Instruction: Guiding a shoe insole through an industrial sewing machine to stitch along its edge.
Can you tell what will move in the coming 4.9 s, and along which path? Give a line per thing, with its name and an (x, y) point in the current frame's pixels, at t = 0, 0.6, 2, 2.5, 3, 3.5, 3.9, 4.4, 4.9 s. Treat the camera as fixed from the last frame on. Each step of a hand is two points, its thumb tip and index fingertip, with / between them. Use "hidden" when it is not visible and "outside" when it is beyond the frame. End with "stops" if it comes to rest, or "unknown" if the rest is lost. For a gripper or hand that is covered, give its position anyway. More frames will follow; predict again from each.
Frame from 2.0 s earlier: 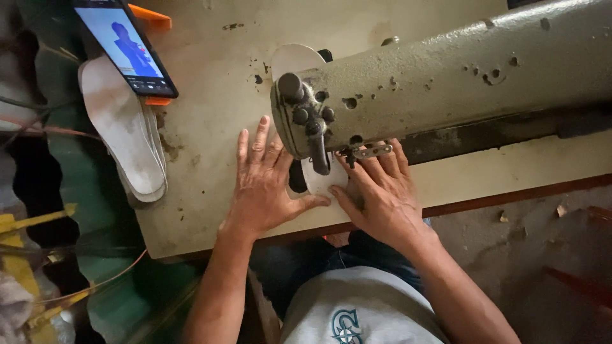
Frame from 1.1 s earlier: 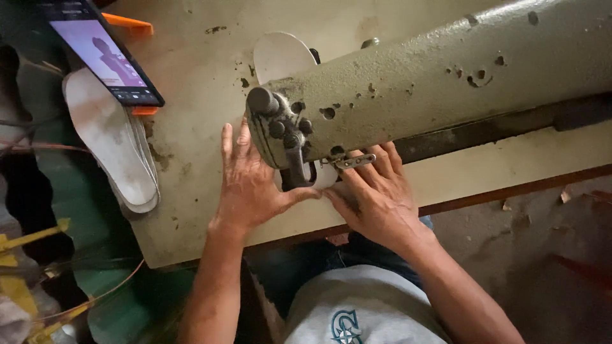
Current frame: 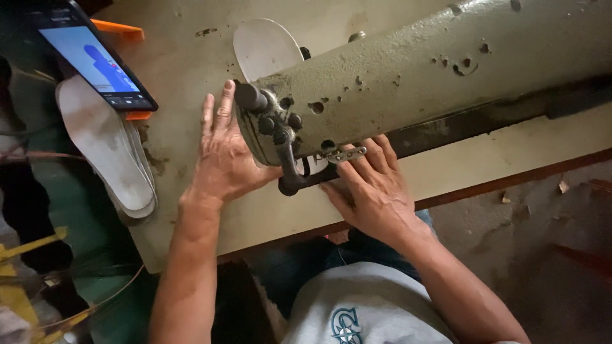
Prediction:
white shoe insole: (270, 57) (266, 51) (303, 193) (314, 195) (309, 197) (311, 191) stops
left hand: (295, 166)/(271, 104) (288, 158)/(262, 90) (342, 265)/(319, 227) (335, 269)/(331, 243) (364, 304)/(352, 313) (305, 224)/(288, 173) (309, 221)/(290, 174) (314, 214)/(288, 167) (313, 206)/(284, 151)
right hand: (326, 183)/(334, 163) (323, 186)/(335, 165) (334, 183)/(334, 147) (338, 180)/(330, 154) (351, 177)/(333, 168) (344, 183)/(332, 166) (343, 187)/(333, 164) (343, 185)/(334, 164) (342, 180)/(334, 166)

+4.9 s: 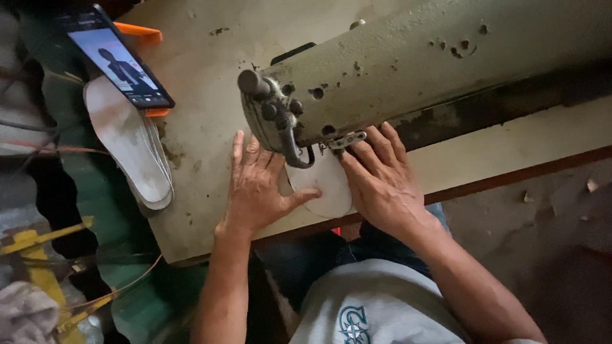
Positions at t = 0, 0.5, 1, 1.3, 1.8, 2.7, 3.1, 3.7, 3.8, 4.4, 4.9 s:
white shoe insole: (318, 178) (314, 172) (309, 169) (313, 166) (312, 159) (319, 161) (318, 158) (273, 48) (270, 47) (252, 55) (239, 141)
left hand: (321, 196)/(294, 142) (318, 191)/(287, 141) (315, 180)/(287, 129) (314, 175)/(287, 130) (310, 170)/(285, 128) (282, 140)/(283, 116) (274, 132)/(261, 100) (271, 127)/(262, 97) (271, 124)/(261, 91) (267, 127)/(249, 95) (279, 174)/(261, 154)
right hand: (351, 170)/(343, 156) (345, 175)/(335, 150) (345, 176)/(330, 154) (345, 178)/(333, 157) (344, 171)/(335, 149) (344, 168)/(343, 154) (345, 166)/(343, 153) stops

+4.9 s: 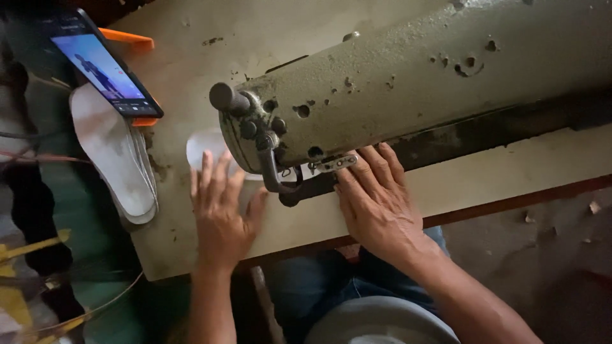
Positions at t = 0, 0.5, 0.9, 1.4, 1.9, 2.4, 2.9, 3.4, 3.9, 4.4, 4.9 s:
white shoe insole: (226, 156) (281, 196) (311, 203) (313, 201) (319, 195) (320, 192) (319, 190) (317, 187) (314, 186) stops
left hand: (267, 192)/(249, 170) (301, 249)/(289, 223) (331, 278)/(310, 247) (315, 263)/(308, 233) (330, 256)/(312, 209) (330, 250)/(308, 195) (329, 241)/(303, 183) (326, 233)/(299, 177) (321, 227)/(287, 169) (277, 159)/(277, 151) (280, 149)/(264, 111)

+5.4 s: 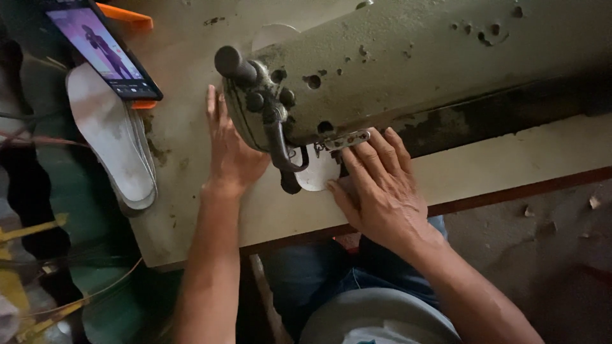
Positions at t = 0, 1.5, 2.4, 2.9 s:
white shoe insole: (317, 167) (276, 31) (227, 50) (242, 183)
left hand: (284, 120)/(266, 83) (254, 44)/(242, 13) (205, 79)/(177, 46) (208, 218)/(191, 202)

